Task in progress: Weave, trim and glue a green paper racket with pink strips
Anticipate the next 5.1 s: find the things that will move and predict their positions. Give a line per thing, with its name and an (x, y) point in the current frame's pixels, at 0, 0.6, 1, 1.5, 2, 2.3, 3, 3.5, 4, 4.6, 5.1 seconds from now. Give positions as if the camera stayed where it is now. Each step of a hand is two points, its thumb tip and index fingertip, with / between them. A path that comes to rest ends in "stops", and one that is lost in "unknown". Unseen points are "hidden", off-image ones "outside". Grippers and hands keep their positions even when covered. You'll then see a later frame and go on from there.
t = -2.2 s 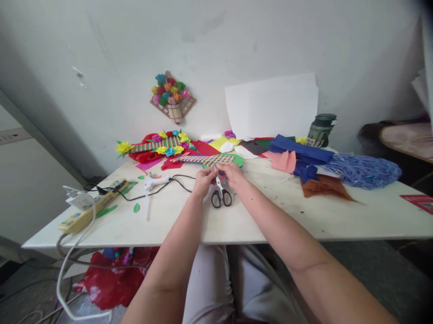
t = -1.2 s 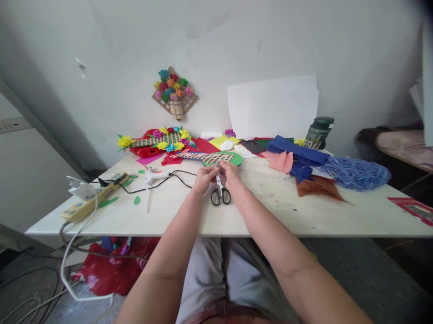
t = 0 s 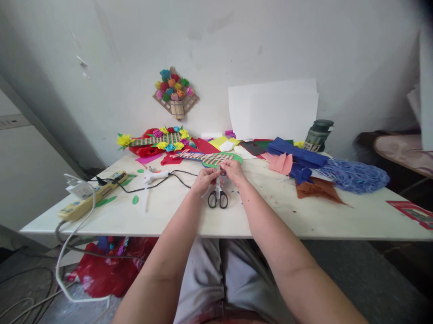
black-handled scissors: (218, 193) (213, 191) (205, 190) (208, 191) (207, 191) (208, 191) (208, 191) (207, 191) (208, 189) (201, 176) (237, 154)
left hand: (221, 171)/(221, 177) (219, 170)/(221, 174) (217, 169)/(220, 171) (217, 168)/(222, 171) (217, 169)/(221, 172) (218, 169)/(221, 173) (216, 169)/(223, 171) (213, 166)/(220, 168) (212, 165)/(218, 168) (188, 157)/(194, 157) (211, 174)/(207, 162)
right hand: (221, 165)/(219, 167) (220, 165)/(219, 167) (221, 160)/(220, 162) (221, 159)/(222, 166) (216, 163)/(217, 167) (217, 164)/(218, 166) (221, 164)/(220, 165) (250, 155)/(246, 155) (222, 162)/(220, 166) (203, 181)/(201, 169) (234, 158)/(233, 150)

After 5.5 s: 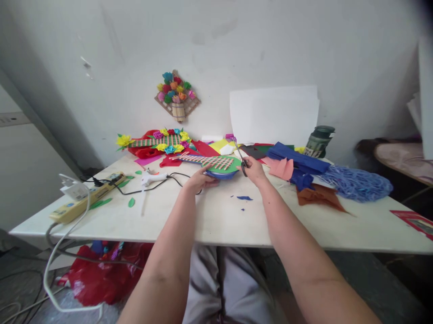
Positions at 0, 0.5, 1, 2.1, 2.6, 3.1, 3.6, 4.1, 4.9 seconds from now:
black-handled scissors: (242, 161) (240, 165) (242, 166) (240, 167) (239, 168) (241, 166) (241, 166) (245, 184) (239, 182)
left hand: (216, 180)/(213, 165) (216, 177)/(217, 168) (218, 175)/(218, 167) (215, 176)/(216, 175) (216, 178)/(217, 172) (215, 179)/(218, 171) (215, 177)/(218, 171) (211, 175)/(214, 171) (210, 172)/(215, 171)
right hand: (238, 167)/(240, 161) (236, 169)/(237, 163) (237, 168)/(238, 163) (234, 169)/(235, 165) (233, 170)/(233, 165) (234, 166)/(235, 163) (234, 167)/(235, 163) (245, 192)/(237, 187) (238, 188)/(234, 182)

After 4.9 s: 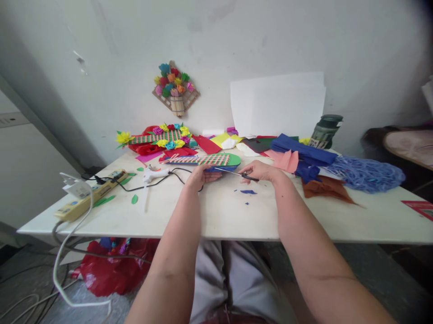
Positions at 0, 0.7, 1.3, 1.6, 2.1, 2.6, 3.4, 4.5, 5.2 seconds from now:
black-handled scissors: (242, 176) (240, 172) (240, 172) (240, 172) (244, 175) (244, 174) (241, 174) (251, 174) (254, 176)
right hand: (242, 182)/(237, 176) (245, 180)/(241, 173) (243, 179)/(238, 170) (243, 179)/(239, 173) (246, 180)/(243, 175) (246, 180)/(243, 174) (243, 181)/(240, 175) (253, 179)/(246, 176) (255, 182)/(249, 178)

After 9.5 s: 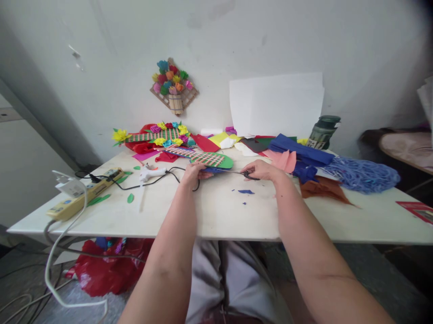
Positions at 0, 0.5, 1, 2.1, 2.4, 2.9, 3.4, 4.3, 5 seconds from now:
black-handled scissors: (242, 173) (242, 173) (251, 172) (238, 173) (238, 173) (242, 173) (241, 174) (237, 174) (243, 174)

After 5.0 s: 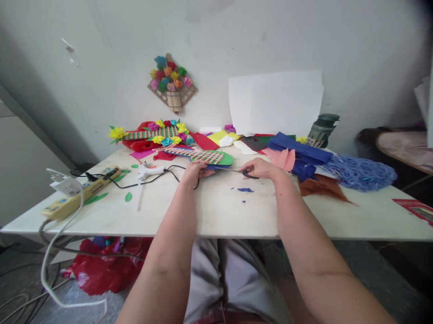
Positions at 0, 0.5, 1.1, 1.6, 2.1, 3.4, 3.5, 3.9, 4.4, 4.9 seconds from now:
green paper racket with pink woven strips: (204, 157) (204, 157) (204, 157) (205, 156) (201, 153) (205, 147) (205, 145) (200, 141) stops
black-handled scissors: (242, 172) (241, 170) (249, 169) (245, 169) (255, 166) (254, 170) stops
left hand: (207, 166)/(208, 163) (207, 167)/(209, 164) (206, 165)/(207, 162) (206, 166)/(208, 163) (203, 163)/(203, 159) (213, 159)/(213, 156) (214, 159)/(214, 157) (217, 160)/(217, 158) (212, 159)/(212, 157) (211, 158)/(211, 155)
right hand: (246, 178)/(239, 173) (245, 176)/(239, 171) (253, 174)/(246, 170) (249, 174)/(243, 169) (256, 171)/(254, 168) (222, 158)/(224, 164) (223, 159)/(224, 163) (223, 160)/(224, 163) (220, 160)/(220, 162) (227, 156)/(226, 159)

